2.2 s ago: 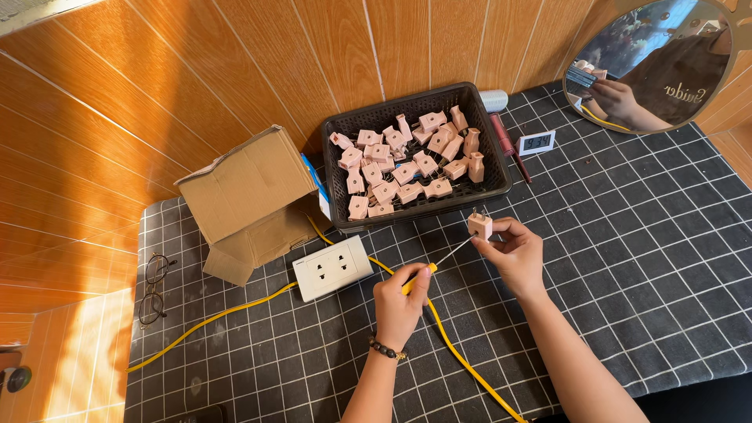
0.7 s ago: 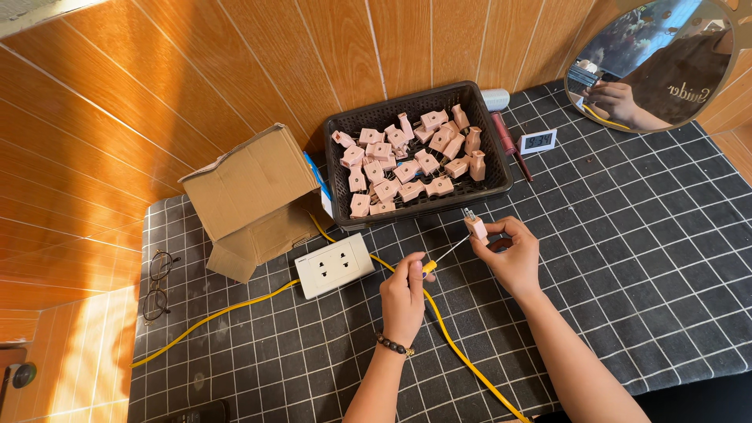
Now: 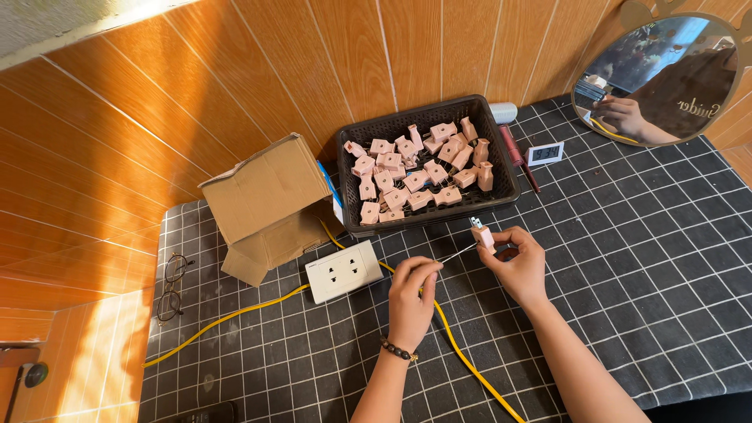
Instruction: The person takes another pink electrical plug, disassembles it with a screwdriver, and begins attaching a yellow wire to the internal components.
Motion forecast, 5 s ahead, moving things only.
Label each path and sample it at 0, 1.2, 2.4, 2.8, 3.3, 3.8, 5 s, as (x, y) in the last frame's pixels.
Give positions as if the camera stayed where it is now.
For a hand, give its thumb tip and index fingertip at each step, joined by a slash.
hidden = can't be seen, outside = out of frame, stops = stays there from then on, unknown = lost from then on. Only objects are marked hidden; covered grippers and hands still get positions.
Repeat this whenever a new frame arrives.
yellow-handled screwdriver: (436, 267) (436, 265) (435, 272) (435, 271) (437, 271) (454, 290) (454, 290)
pink electrical plug: (483, 236) (480, 237) (481, 236) (480, 238) (477, 240) (514, 220) (475, 237)
brown cardboard box: (270, 209) (270, 209) (270, 209) (270, 209) (270, 209) (270, 209) (268, 192)
left hand: (431, 269)/(440, 262) (428, 271)/(440, 260) (420, 271)/(419, 253) (435, 275)/(443, 266) (431, 276)/(443, 268) (442, 276)/(443, 266) (214, 213)/(217, 220)
right hand: (479, 249)/(492, 239) (478, 250)/(488, 240) (478, 248)/(489, 237) (478, 249)/(489, 237) (475, 253)/(486, 241) (504, 230)/(519, 224) (470, 250)/(479, 238)

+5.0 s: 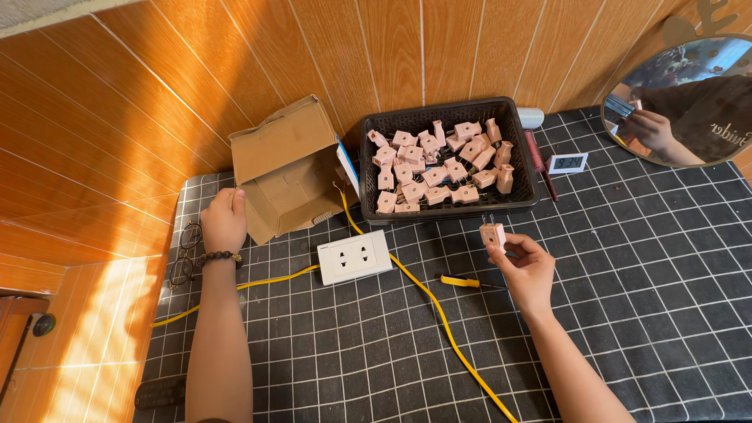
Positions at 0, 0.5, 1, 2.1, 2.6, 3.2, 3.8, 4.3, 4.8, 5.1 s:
yellow-handled screwdriver: (472, 283) (472, 283) (472, 283) (472, 283) (472, 283) (468, 281) (465, 280) (427, 260) (441, 271) (441, 273)
pink electrical plug: (492, 236) (479, 243) (468, 256) (335, 182) stops
pink electrical plug body: hidden hidden hidden hidden hidden (465, 253) (490, 248) (496, 249) (489, 249) (487, 248)
left hand: (238, 187)/(240, 194) (240, 193)/(233, 194) (464, 269)/(456, 249) (319, 186)/(310, 171) (398, 192)/(389, 182) (473, 263)/(464, 238) (450, 288)/(457, 273) (426, 272)/(423, 258) (434, 278)/(439, 269) (434, 279)/(439, 270)
right hand: (485, 249)/(496, 238) (477, 252)/(481, 241) (466, 272)/(469, 253) (454, 273)/(451, 267) (459, 271)/(456, 264) (482, 260)/(463, 240) (505, 247)/(482, 226) (488, 253)/(480, 237) (503, 246)/(480, 233) (499, 249)/(482, 234)

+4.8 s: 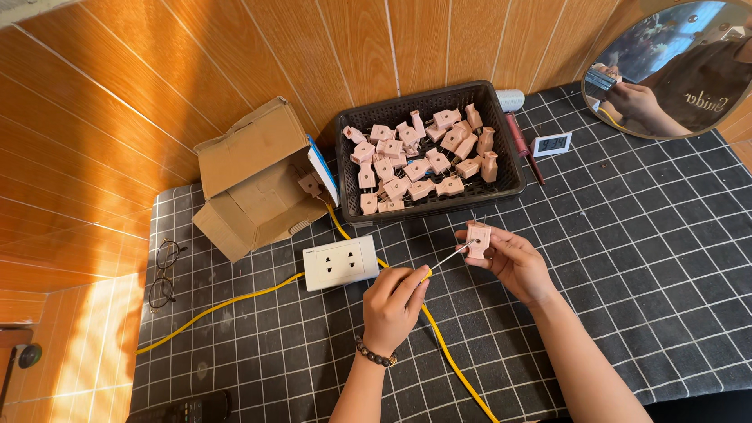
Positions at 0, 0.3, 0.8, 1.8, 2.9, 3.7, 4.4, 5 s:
yellow-handled screwdriver: (428, 271) (428, 273) (424, 271) (420, 271) (416, 268) stops
left hand: (423, 278)/(426, 268) (423, 279)/(426, 269) (418, 273)/(419, 264) (404, 267)/(418, 265) (413, 268)/(418, 258) (407, 267)/(413, 259) (408, 265)/(415, 257) (414, 273)/(412, 250)
right hand: (491, 237)/(467, 225) (488, 239)/(469, 226) (481, 242)/(474, 223) (476, 247)/(473, 223) (474, 247)/(472, 224) stops

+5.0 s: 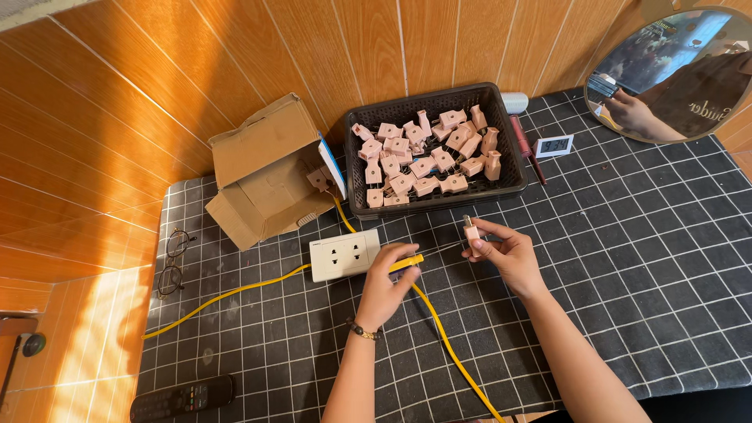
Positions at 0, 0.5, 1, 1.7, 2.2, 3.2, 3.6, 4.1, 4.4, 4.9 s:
pink electrical plug body: (472, 237) (473, 236) (471, 236) (457, 235) stops
pink plug cover half: hidden hidden hidden (479, 228) (496, 234) (505, 237) stops
metal plug prong: hidden hidden hidden (463, 256) (463, 256) hidden hidden (475, 245) stops
left hand: (418, 265)/(417, 244) (410, 257)/(417, 252) (411, 258)/(415, 254) (418, 256)/(420, 252) (416, 256)/(417, 253) (415, 259)/(416, 252) (415, 259)/(416, 252) (426, 267)/(425, 256) stops
right hand: (473, 242)/(472, 221) (473, 240)/(473, 219) (472, 240)/(471, 219) (475, 238)/(484, 215) (500, 229)/(504, 210) (469, 252)/(468, 249) (462, 269)/(457, 265) (482, 240)/(476, 233) (483, 240)/(475, 237) (480, 243)/(473, 243)

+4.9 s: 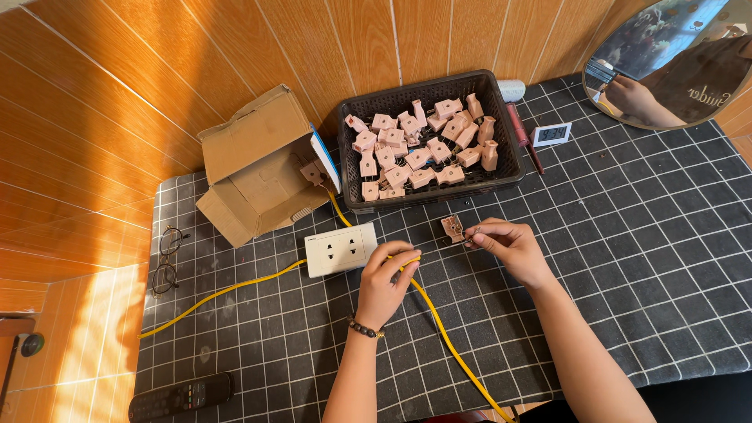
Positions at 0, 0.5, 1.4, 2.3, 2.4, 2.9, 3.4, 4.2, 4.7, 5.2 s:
yellow-handled screwdriver: (416, 258) (416, 256) (413, 254) (414, 257) (414, 255) (395, 252) (397, 253) (398, 255) (405, 258) (414, 260)
metal plug prong: (469, 240) (470, 240) (466, 237) (467, 237) (468, 238) (460, 246) (462, 256) stops
metal plug prong: hidden hidden hidden hidden hidden hidden hidden (457, 230) (471, 235) (475, 243)
left hand: (415, 259)/(420, 249) (411, 257)/(417, 246) (414, 258)/(410, 236) (407, 251)/(415, 251) (416, 260)/(413, 237) (376, 244)/(392, 247) (379, 244)/(395, 247) (381, 244)/(397, 249) (388, 246)/(404, 250) (418, 259)/(417, 251)
right hand: (474, 235)/(468, 235) (470, 239)/(466, 238) (470, 233)/(466, 231) (471, 232)/(466, 230) (471, 232)/(467, 230) (462, 251)/(457, 239) (464, 229)/(460, 204) (461, 231)/(460, 228) (477, 225)/(479, 226) (479, 232)/(480, 237)

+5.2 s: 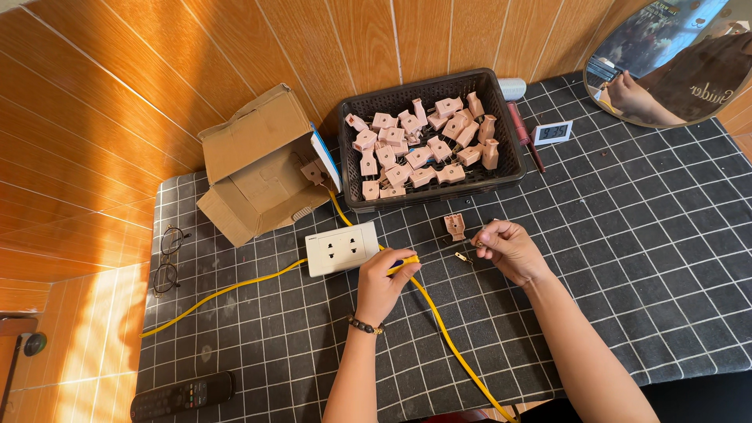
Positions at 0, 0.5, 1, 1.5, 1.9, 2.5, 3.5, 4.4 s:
yellow-handled screwdriver: (414, 260) (417, 259) (418, 256) (418, 255) (417, 254) (416, 255) (417, 241) (420, 264)
metal plug prong: (475, 242) (472, 240) (471, 239) (469, 239) (469, 239) (470, 239) (488, 223) (490, 222)
right hand: (479, 231)/(480, 236) (478, 231)/(475, 231) (472, 235)/(472, 233) (472, 232)/(473, 230) (471, 232)/(471, 232) (470, 232)/(471, 231) (491, 212)/(493, 213) (492, 212)/(494, 213)

